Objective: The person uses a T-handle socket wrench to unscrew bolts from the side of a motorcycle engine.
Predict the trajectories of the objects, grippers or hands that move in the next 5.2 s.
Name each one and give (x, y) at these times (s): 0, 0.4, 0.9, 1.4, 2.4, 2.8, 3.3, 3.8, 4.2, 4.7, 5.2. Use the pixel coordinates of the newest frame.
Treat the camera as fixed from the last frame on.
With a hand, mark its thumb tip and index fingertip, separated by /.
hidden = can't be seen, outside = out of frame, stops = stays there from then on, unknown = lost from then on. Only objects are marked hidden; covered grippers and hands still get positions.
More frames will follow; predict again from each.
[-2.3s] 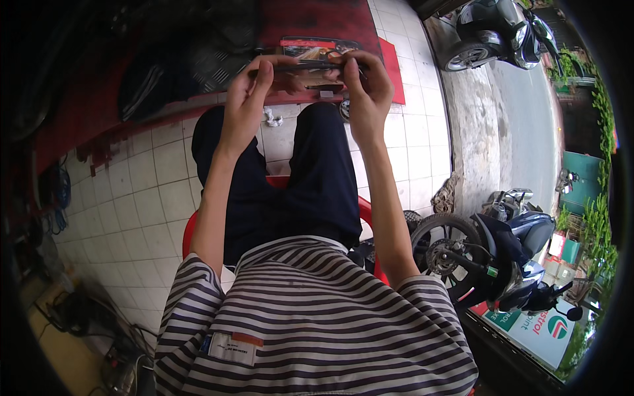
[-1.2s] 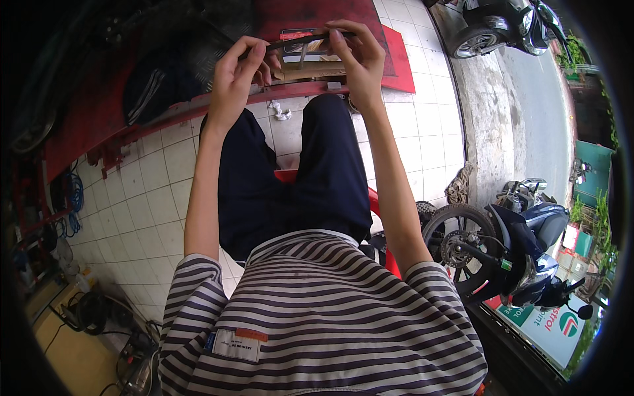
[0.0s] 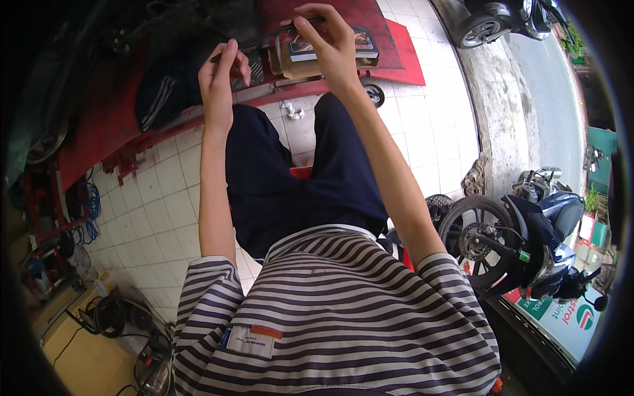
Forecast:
T-handle socket wrench: (278, 51) (280, 31) (275, 39) (260, 25) (263, 120) (283, 140) (302, 137) (312, 151) (313, 156) (319, 152) (376, 146)
small steel bolt: hidden hidden hidden hidden (350, 88) (373, 117) (382, 112) (381, 102) (367, 104) (364, 105) (415, 59)
left hand: (232, 42)/(238, 62) (236, 15)/(277, 7) (237, 17)/(275, 23) (282, 25)/(258, 39) (163, 128)/(177, 158) (193, 145)/(205, 172) (223, 142)/(228, 169) (273, 178)/(298, 150) (300, 180)/(302, 140) (329, 185)/(318, 155) (310, 131)/(320, 135)
right hand: (298, 19)/(296, 13) outside (345, 67)/(340, 62) (336, 54)/(343, 47) (341, 95)/(330, 93) (353, 121)/(340, 113) (362, 118)/(345, 105) (389, 102)/(374, 93) (374, 104)/(360, 99) (370, 103)/(359, 100) (413, 76)/(395, 71)

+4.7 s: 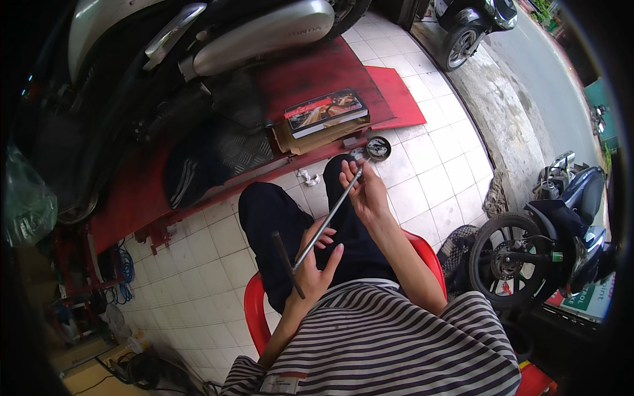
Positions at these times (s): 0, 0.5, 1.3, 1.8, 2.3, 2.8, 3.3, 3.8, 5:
T-handle socket wrench: (329, 218) (376, 203) (373, 196) (358, 182) (331, 181) (352, 140) (334, 96) (333, 94) (344, 81)
small steel bolt: (363, 165) (393, 113) (360, 129) (334, 145) (273, 149) (332, 66) (310, 41) (307, 39) hidden
left hand: (340, 247)/(326, 222) (316, 202)/(327, 203) (369, 141)/(365, 136) (351, 158)/(348, 160) (306, 151)/(305, 154) (325, 74)/(326, 81) (309, 45)/(314, 47) (305, 42)/(310, 43) (346, 94)/(348, 94)
right hand: (368, 162)/(357, 162) (394, 130)/(378, 130) (362, 154)/(365, 136) (375, 192)/(416, 164) (365, 209)/(374, 195) (389, 196)/(379, 192) (364, 140)/(359, 137) (362, 136)/(361, 135) (366, 140)/(372, 127)

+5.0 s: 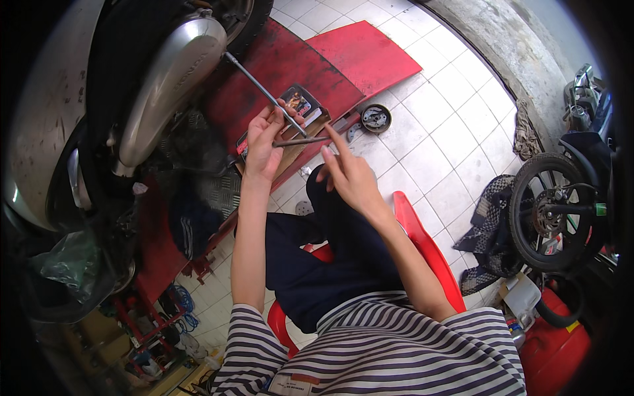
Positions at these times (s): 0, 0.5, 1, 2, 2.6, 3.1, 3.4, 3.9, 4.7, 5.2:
left hand: (278, 109)/(284, 104) (268, 103)/(277, 99) (269, 97)/(277, 90) (265, 96)/(269, 83) (261, 93)/(265, 80) (261, 98)/(263, 84) (260, 97)/(263, 83) (259, 96)/(262, 80) (267, 91)/(276, 79) (267, 90)/(271, 87)
right hand: (321, 157)/(329, 131) (318, 161)/(329, 119) (318, 159)/(328, 120) (313, 161)/(327, 116) (306, 201)/(301, 144) (316, 202)/(306, 147) (315, 176)/(321, 117) (310, 177)/(308, 124) (292, 154)/(289, 157) (321, 148)/(329, 106)

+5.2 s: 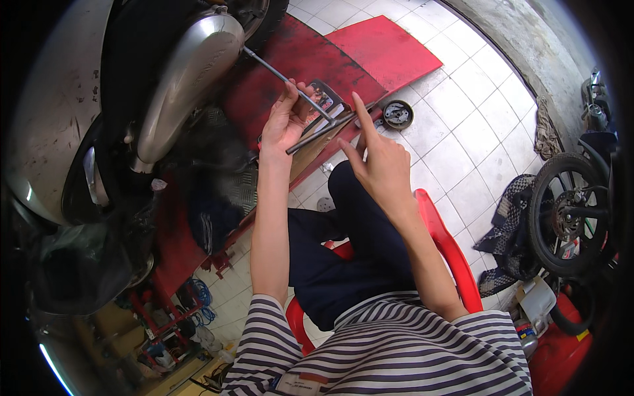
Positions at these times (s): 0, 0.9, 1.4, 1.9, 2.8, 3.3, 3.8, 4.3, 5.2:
T-handle socket wrench: (290, 85) (291, 87) (308, 127) (326, 198) (274, 150) (282, 146) (325, 186) (320, 238) (321, 261)
cardboard box with printed lid: (315, 119) (315, 119) (315, 119) (315, 119) (273, 156) (288, 133) (298, 132) stops
small steel bolt: hidden hidden hidden hidden (292, 131) (285, 160) (277, 193) (235, 231) (217, 272)
left hand: (287, 86)/(291, 83) (286, 92)/(291, 82) (323, 140)/(324, 133) (342, 197)/(358, 189) (297, 161)/(297, 158) (299, 130)/(292, 112) (286, 187)/(284, 186) (236, 218)/(246, 218) (230, 255)/(234, 252)
right hand: (343, 145)/(350, 102) (318, 151)/(309, 136) (357, 177)/(337, 162) (382, 224)/(373, 203) (303, 132)/(282, 125) (313, 123)/(292, 118) (390, 183)/(376, 184) (448, 243)/(437, 254) (495, 237)/(485, 249)

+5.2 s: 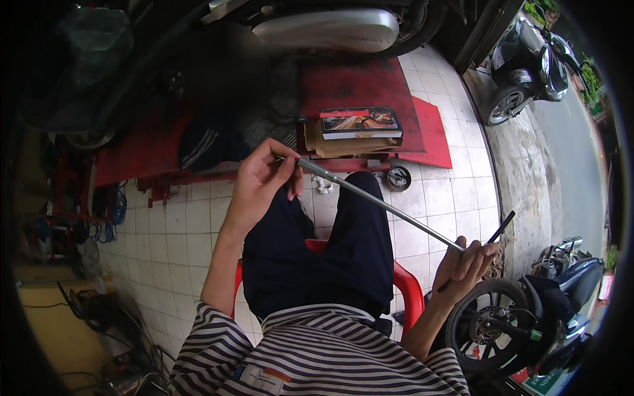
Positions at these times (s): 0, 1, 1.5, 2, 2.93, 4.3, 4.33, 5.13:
T-handle socket wrench: (386, 207) (349, 205) (363, 211) (332, 205) (257, 225) (304, 109) stops
small steel bolt: (288, 157) (223, 183) (229, 198) (195, 188) (186, 145) hidden hidden hidden
left hand: (294, 158)/(296, 160) (234, 175)/(242, 174) (264, 197)/(261, 198) (232, 186)/(238, 186) (199, 156)/(214, 152) (297, 60)/(297, 62) stops
right hand: (486, 249)/(480, 253) (485, 226)/(488, 231) (501, 225)/(503, 222) (473, 222)/(477, 227) (296, 318)/(315, 285) (293, 171)/(305, 142) stops

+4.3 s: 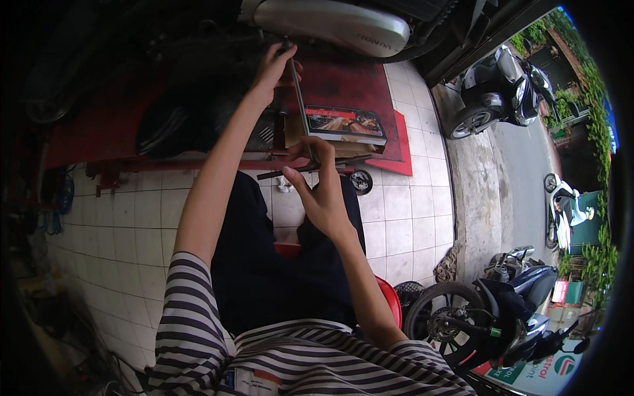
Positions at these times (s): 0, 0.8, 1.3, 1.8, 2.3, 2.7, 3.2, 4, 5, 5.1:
T-handle socket wrench: (300, 102) (301, 102) (312, 94) (302, 97) (297, 102) (297, 100) (298, 94) (329, 196) (385, 179) (391, 171)
left hand: (297, 47)/(293, 48) (299, 47)/(295, 48) (310, 94)/(325, 89) (307, 99)/(310, 99) (297, 95)/(305, 89) (296, 93)/(303, 85) (295, 90)/(302, 81) (339, 195)/(334, 189) (319, 148)/(318, 142) (319, 141)/(315, 132)
right hand: (286, 171)/(303, 138) (288, 171)/(306, 137) (314, 134)/(337, 111) (280, 188)/(288, 142) (275, 191)/(288, 140) (279, 188)/(287, 144) (299, 162)/(325, 120) (321, 265)/(333, 232) (402, 216)/(384, 220) (411, 206)/(393, 208)

